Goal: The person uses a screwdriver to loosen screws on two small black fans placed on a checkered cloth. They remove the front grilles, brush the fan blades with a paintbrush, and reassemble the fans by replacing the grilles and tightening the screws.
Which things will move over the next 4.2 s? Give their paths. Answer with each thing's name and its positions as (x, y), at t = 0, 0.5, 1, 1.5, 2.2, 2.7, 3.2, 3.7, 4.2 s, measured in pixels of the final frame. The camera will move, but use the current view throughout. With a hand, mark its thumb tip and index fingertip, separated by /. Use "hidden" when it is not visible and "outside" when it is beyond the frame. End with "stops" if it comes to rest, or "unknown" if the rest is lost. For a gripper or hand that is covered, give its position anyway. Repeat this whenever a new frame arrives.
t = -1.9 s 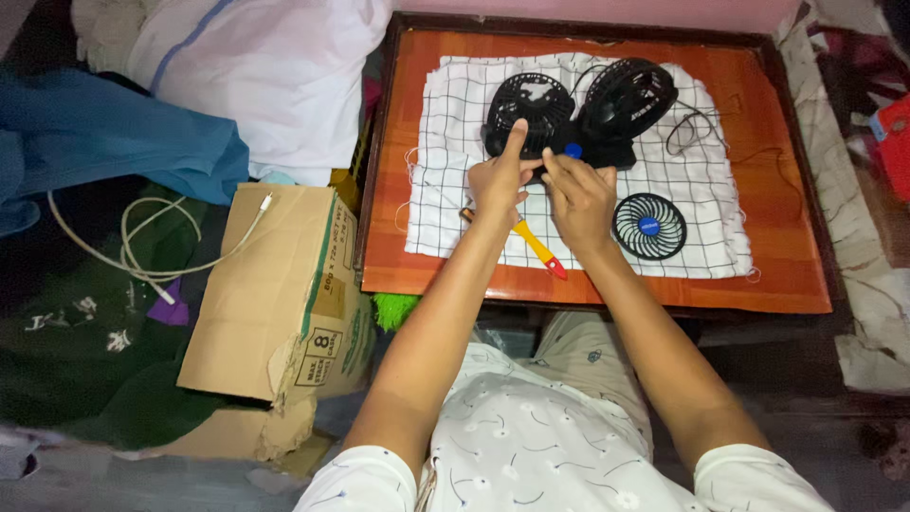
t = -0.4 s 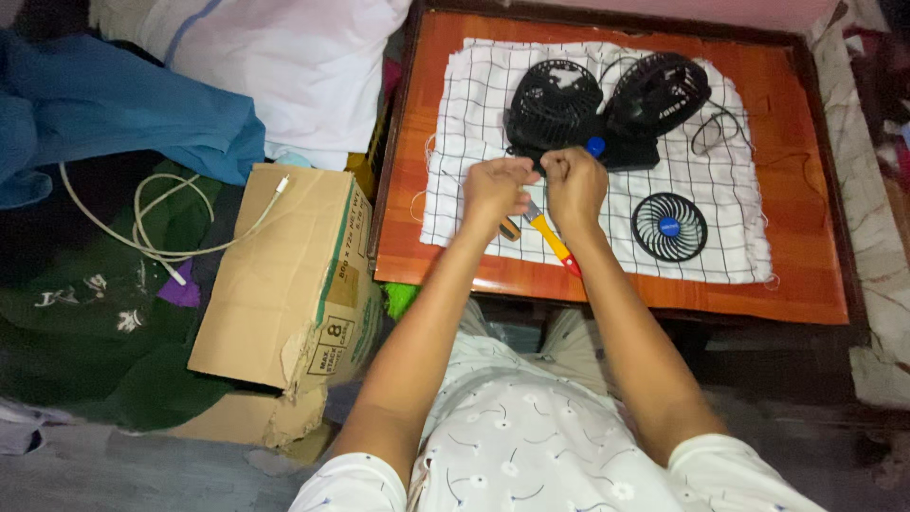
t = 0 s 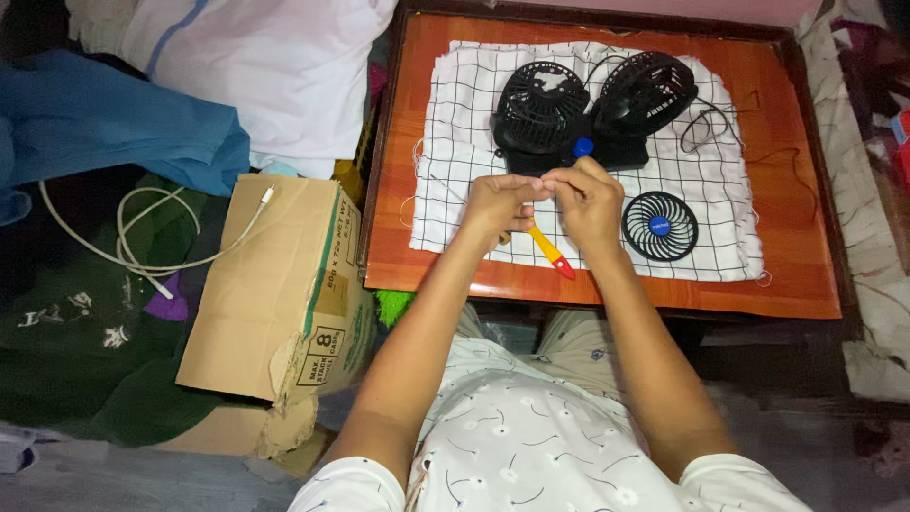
left hand: (540, 182)/(545, 187) (548, 186)/(553, 187) (510, 122)/(519, 153) (517, 118)/(526, 154) (523, 117)/(520, 156) (525, 122)/(530, 152) (524, 119)/(531, 156) (524, 122)/(528, 154) (541, 166)/(540, 179)
right hand: (549, 181)/(549, 174) (559, 184)/(560, 182) (558, 148)/(561, 145) (543, 152)/(548, 150) (545, 156)/(548, 162) (546, 168)/(545, 152) (544, 165)/(545, 152) (544, 160)/(546, 159) (555, 169)/(558, 171)

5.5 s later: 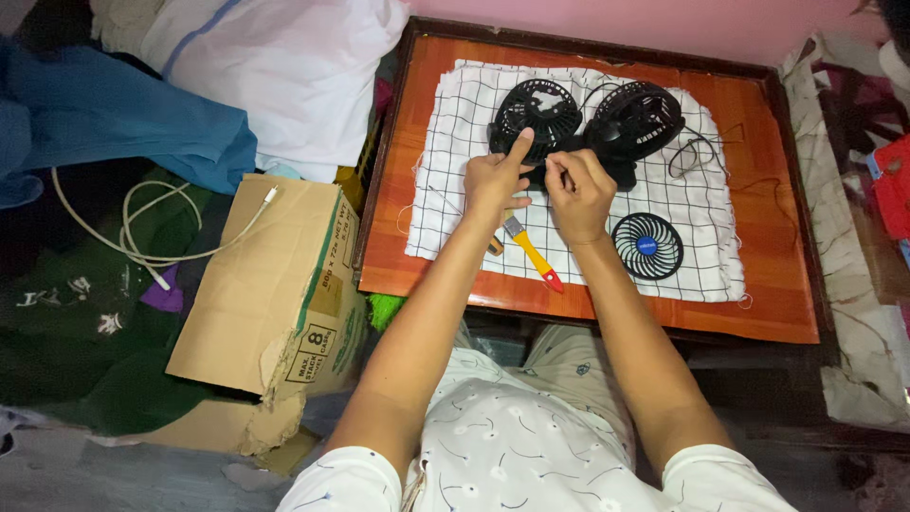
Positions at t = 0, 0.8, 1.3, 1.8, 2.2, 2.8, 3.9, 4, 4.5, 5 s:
left hand: (532, 133)/(525, 166) (535, 136)/(531, 169) (536, 139)/(529, 171) (438, 162)/(441, 162) (451, 154)/(445, 144) (522, 111)/(508, 106) (521, 115)/(510, 114) (518, 114)/(509, 115) (516, 151)/(512, 177) (533, 133)/(532, 160)
right hand: (550, 163)/(552, 158) (548, 164)/(551, 167) (551, 178)/(554, 158) (503, 198)/(498, 185) (538, 169)/(581, 131) (547, 169)/(583, 118) (573, 128)/(561, 137) (574, 124)/(563, 139) (570, 118)/(561, 140) (578, 155)/(588, 160)

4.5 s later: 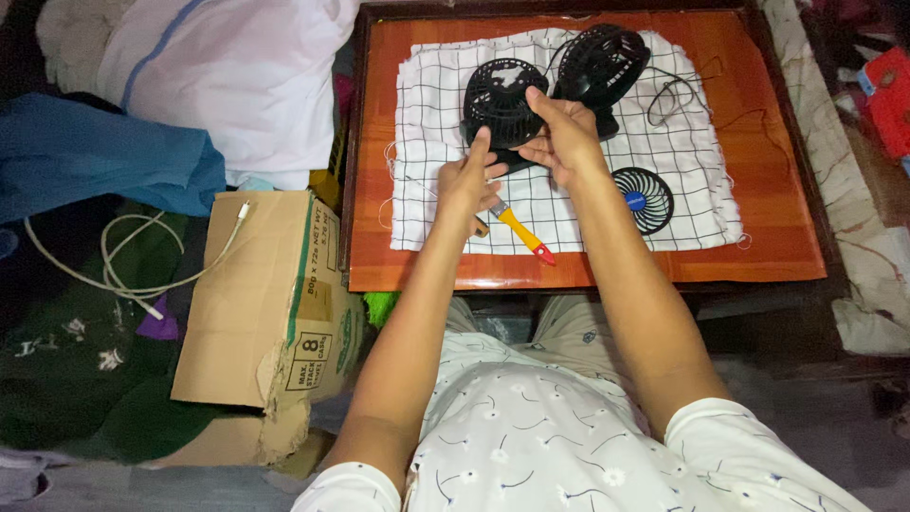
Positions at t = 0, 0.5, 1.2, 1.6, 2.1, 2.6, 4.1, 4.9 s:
orange and black screwdriver: (479, 226) (482, 228) (486, 231) (608, 152) (586, 109) (585, 109) (549, 100) (560, 97)
left hand: (482, 132)/(486, 159) (496, 111)/(502, 139) (502, 113)/(506, 143) (503, 114)/(507, 135) (506, 114)/(511, 132) (507, 112)/(513, 135) stops
right hand: (531, 90)/(525, 114) (543, 127)/(556, 130) (472, 236)/(481, 221) (630, 152)/(629, 138) (593, 104)/(613, 82) (589, 102)/(610, 83) (547, 113)/(548, 62) (563, 123)/(566, 79)

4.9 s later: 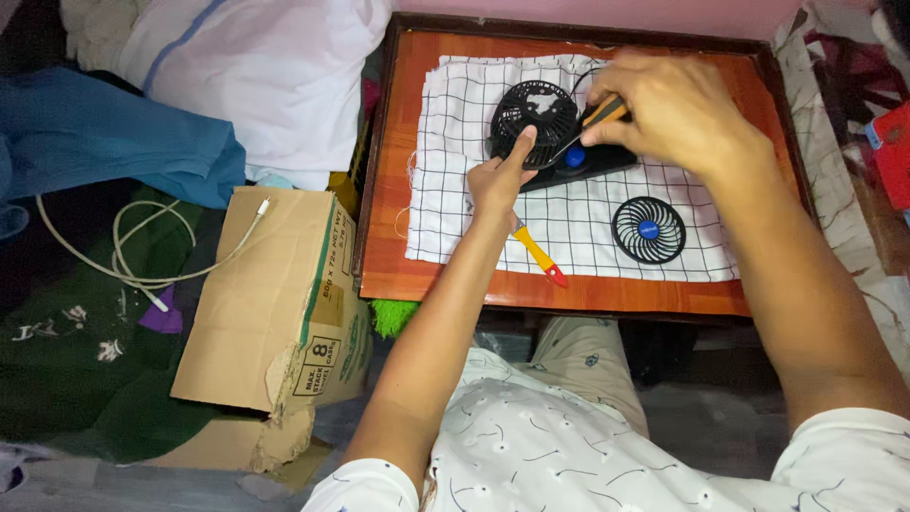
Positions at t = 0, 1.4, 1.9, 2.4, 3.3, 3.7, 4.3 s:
orange and black screwdriver: (600, 117) (600, 121) (601, 119) (594, 116) (584, 108) (582, 113) (599, 106)
right hand: (591, 143)/(598, 100) (584, 143)/(606, 113) (588, 123)/(618, 107) (604, 138)/(601, 96) (589, 123)/(585, 93) (593, 121)/(584, 97) (580, 127)/(602, 96)

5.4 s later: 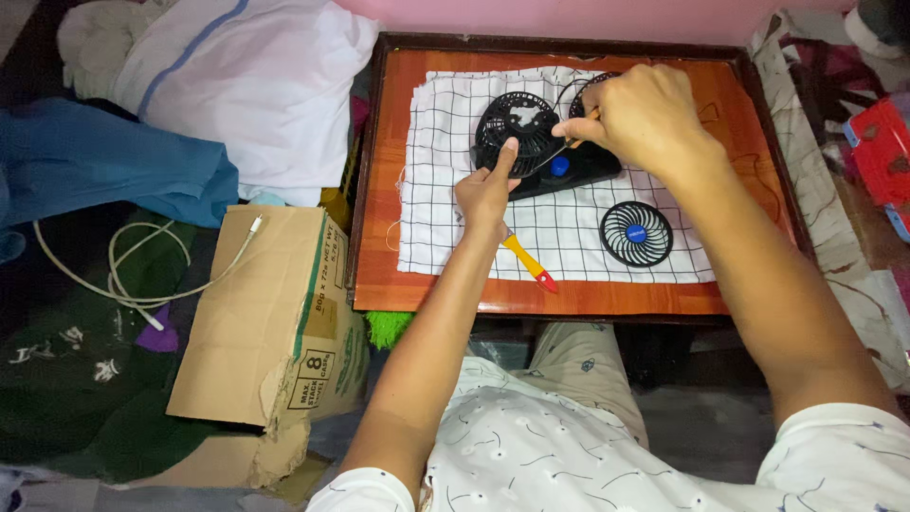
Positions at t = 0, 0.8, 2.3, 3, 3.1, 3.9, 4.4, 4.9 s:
orange and black screwdriver: (577, 137) (568, 132) (571, 129) (566, 128) (565, 124) (616, 152) (426, 228) (448, 237)
left hand: (514, 145)/(515, 174) (514, 146)/(517, 169) (513, 146)/(515, 171) (515, 146)/(517, 173) (514, 147)/(517, 170) (514, 164)/(504, 180) (399, 192)/(387, 185) (443, 146)/(432, 134)
right hand: (570, 142)/(603, 122) (575, 148)/(580, 105) (559, 148)/(583, 123) (561, 148)/(580, 120) (555, 148)/(575, 123) (628, 140)/(635, 141) (439, 227)/(435, 198) (468, 224)/(467, 204)

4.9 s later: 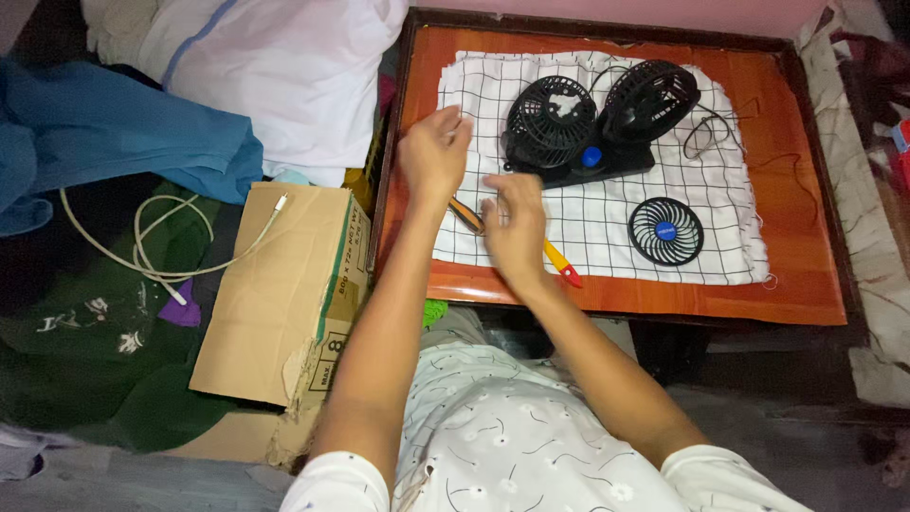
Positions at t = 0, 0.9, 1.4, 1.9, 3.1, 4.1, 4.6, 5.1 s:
left hand: (467, 122)/(455, 110) (540, 108)/(532, 123) (550, 119)/(533, 153) (547, 125)/(532, 159) (478, 161)/(476, 155) (532, 212)/(536, 221) (536, 199)/(536, 201) (571, 142)/(543, 170)
right hand: (488, 204)/(489, 183) (584, 122)/(584, 112) (596, 124)/(590, 139) (616, 124)/(603, 129) (493, 210)/(490, 206) (539, 214)/(538, 210) (575, 213)/(577, 211) (592, 193)/(596, 192)

